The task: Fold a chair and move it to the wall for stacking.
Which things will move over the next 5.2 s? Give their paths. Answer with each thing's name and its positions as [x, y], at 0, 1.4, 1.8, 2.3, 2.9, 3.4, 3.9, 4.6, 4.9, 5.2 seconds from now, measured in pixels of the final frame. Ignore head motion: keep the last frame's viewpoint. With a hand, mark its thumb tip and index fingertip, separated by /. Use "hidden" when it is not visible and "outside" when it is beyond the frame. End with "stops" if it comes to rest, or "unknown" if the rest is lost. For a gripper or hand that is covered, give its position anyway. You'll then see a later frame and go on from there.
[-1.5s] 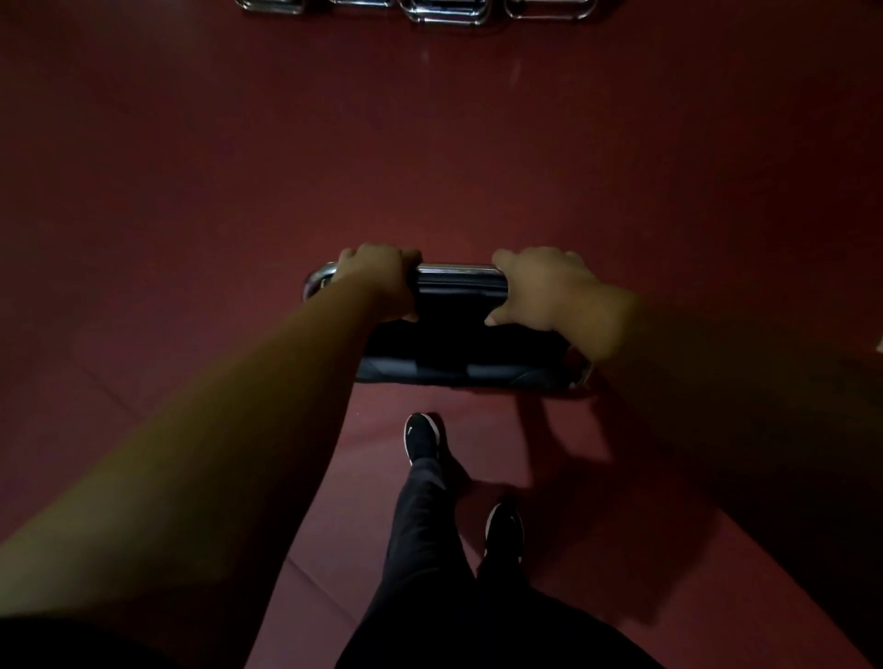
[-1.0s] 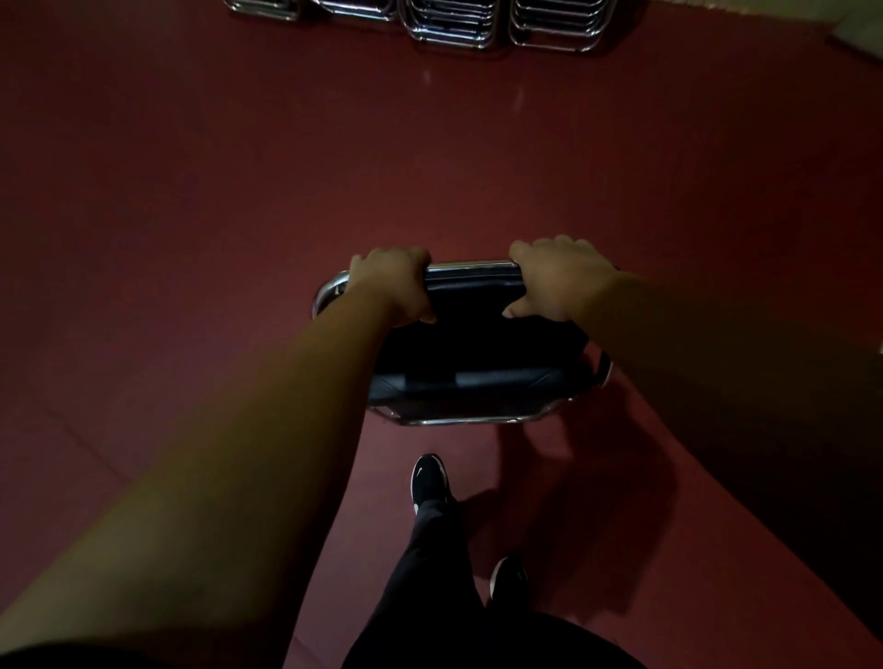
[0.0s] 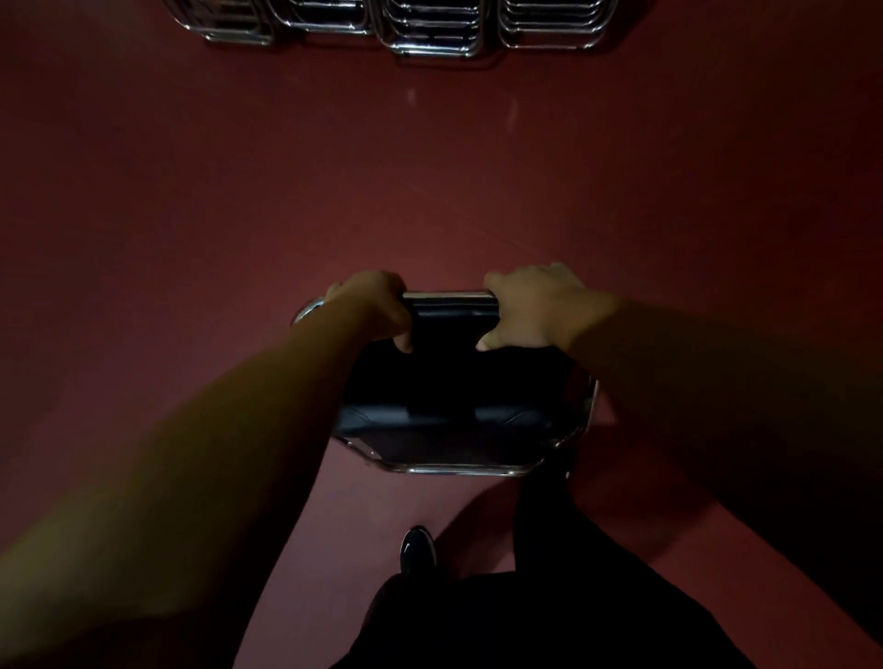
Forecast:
black folding chair with chrome frame: [455, 382] [486, 203] [480, 198] [504, 189] [533, 64] [549, 47] [548, 50] outside outside outside
left hand: [412, 351]/[402, 306] [432, 29]/[418, 12] [428, 20]/[409, 3] outside outside outside outside outside outside outside
right hand: [477, 346]/[494, 297] [497, 16]/outside outside outside outside outside outside outside outside outside

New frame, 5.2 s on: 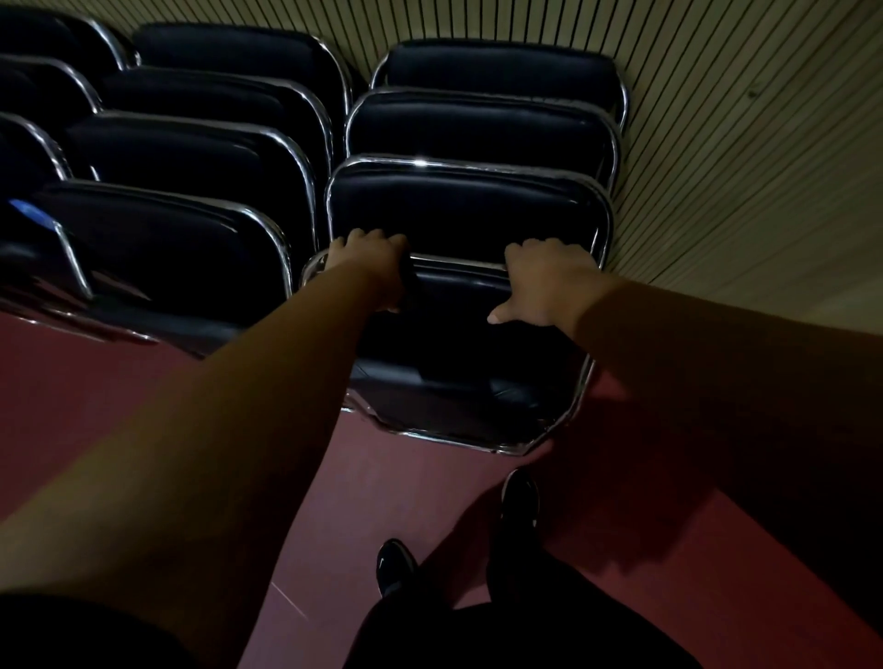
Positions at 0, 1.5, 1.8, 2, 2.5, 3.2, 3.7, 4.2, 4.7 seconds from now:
black folding chair with chrome frame: [455, 353] [457, 413] [457, 413] [457, 413] hidden hidden hidden hidden hidden
left hand: [401, 311]/[400, 251] [685, 558]/[664, 533] outside outside unknown
right hand: [487, 321]/[516, 265] outside outside outside unknown

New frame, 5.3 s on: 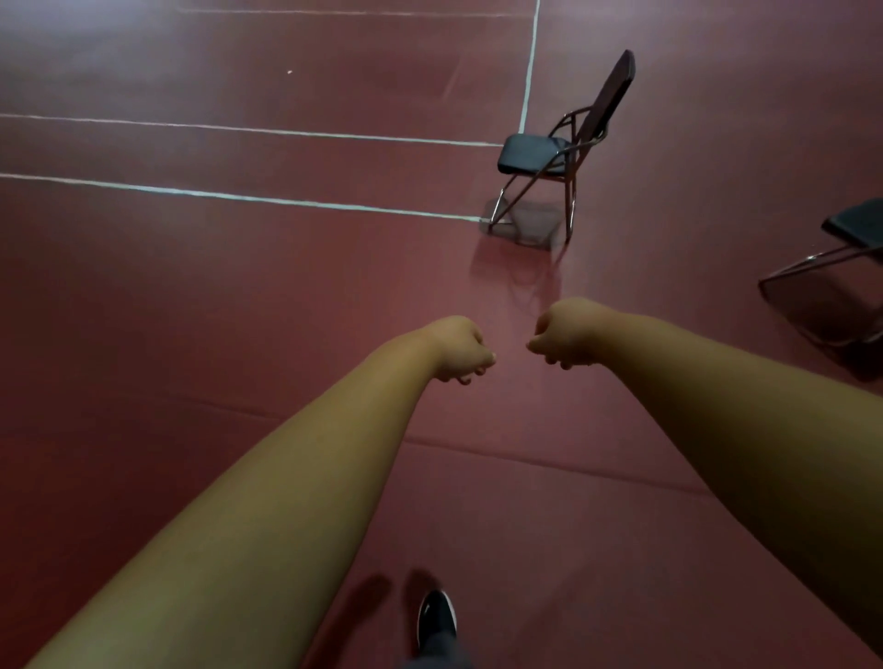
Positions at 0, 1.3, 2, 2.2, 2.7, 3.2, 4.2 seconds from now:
left hand: [489, 358]/[478, 371] [576, 132]/[573, 142] [597, 60]/[594, 66] [602, 56]/[598, 62] [615, 32]/[612, 38] [619, 43]/[616, 49] [584, 52]/[582, 57]
right hand: [536, 341]/[553, 360] [612, 143]/[617, 158] [626, 62]/[629, 74] [627, 63]/[629, 73] [642, 35]/[643, 42] [639, 47]/[644, 49] [599, 70]/[592, 73]

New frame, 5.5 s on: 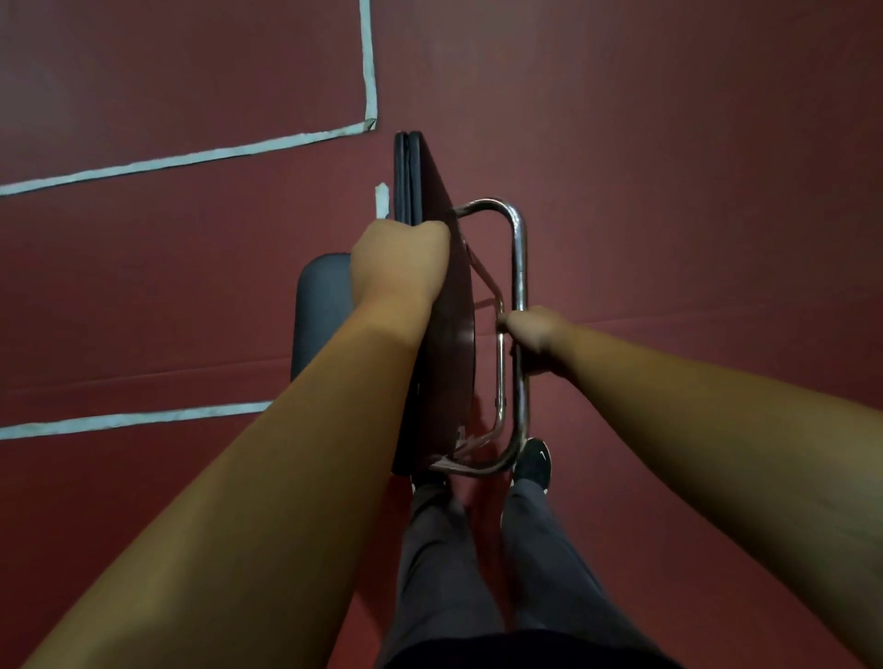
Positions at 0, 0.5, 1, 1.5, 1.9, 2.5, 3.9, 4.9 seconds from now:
black folding chair with chrome frame: [430, 345] [389, 343] [422, 342] [503, 323] [536, 330] [505, 336] [640, 321] [658, 340]
left hand: [433, 239]/[427, 248] [351, 234]/[397, 266] [398, 232]/[450, 248] [560, 239]/[568, 242] [621, 277]/[620, 271] [450, 292]/[412, 283] [705, 141]/[707, 136] [827, 220]/[807, 188]
right hand: [500, 328]/[507, 335] [395, 316]/[403, 331] [422, 208]/[418, 257] [620, 166]/[586, 243] [695, 177]/[669, 257] [644, 174]/[625, 257] [781, 128]/[779, 185] [827, 303]/[882, 326]

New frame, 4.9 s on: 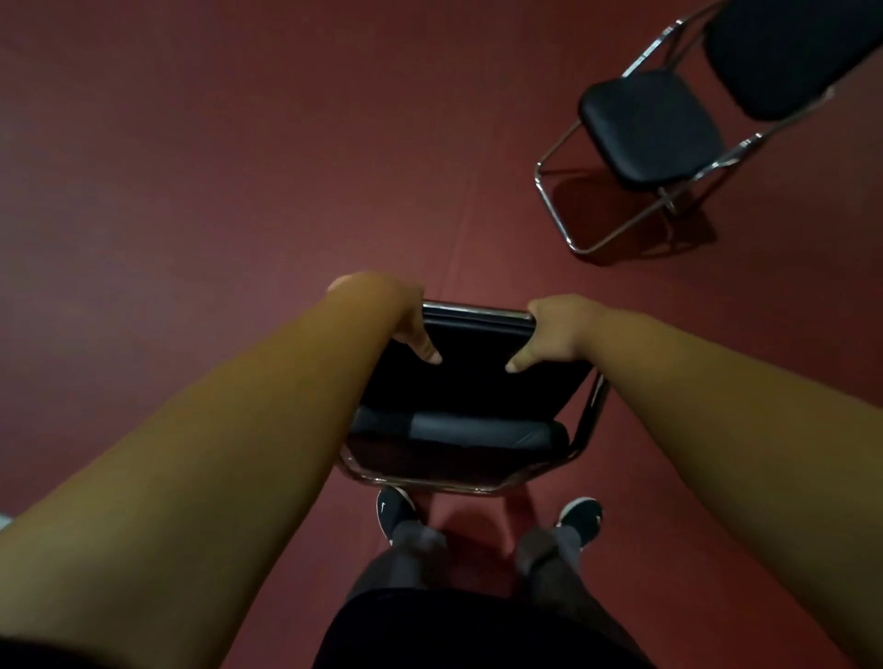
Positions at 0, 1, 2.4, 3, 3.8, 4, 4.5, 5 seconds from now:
black folding chair with chrome frame: [466, 400] outside outside outside outside outside outside outside
left hand: [455, 373]/[410, 315] outside outside outside outside outside outside outside
right hand: [506, 372]/[531, 336] outside outside outside outside outside outside outside

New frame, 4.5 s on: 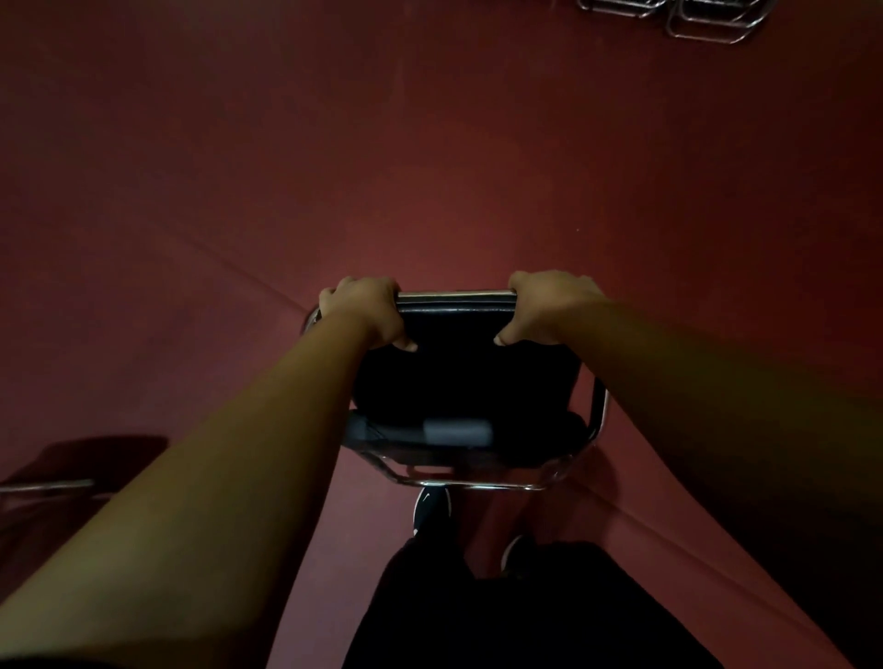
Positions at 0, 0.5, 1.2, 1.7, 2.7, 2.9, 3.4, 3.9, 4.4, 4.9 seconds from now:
black folding chair with chrome frame: [462, 393] [519, 330] [666, 184] [656, 86] outside outside outside outside outside outside
left hand: [418, 347]/[394, 306] [474, 289]/[451, 254] [633, 143]/[616, 113] [622, 60]/[604, 30] outside outside outside outside outside outside
right hand: [491, 341]/[514, 296] [547, 280]/[558, 249] [702, 169]/[694, 161] [690, 56]/[699, 44] outside outside outside outside outside outside

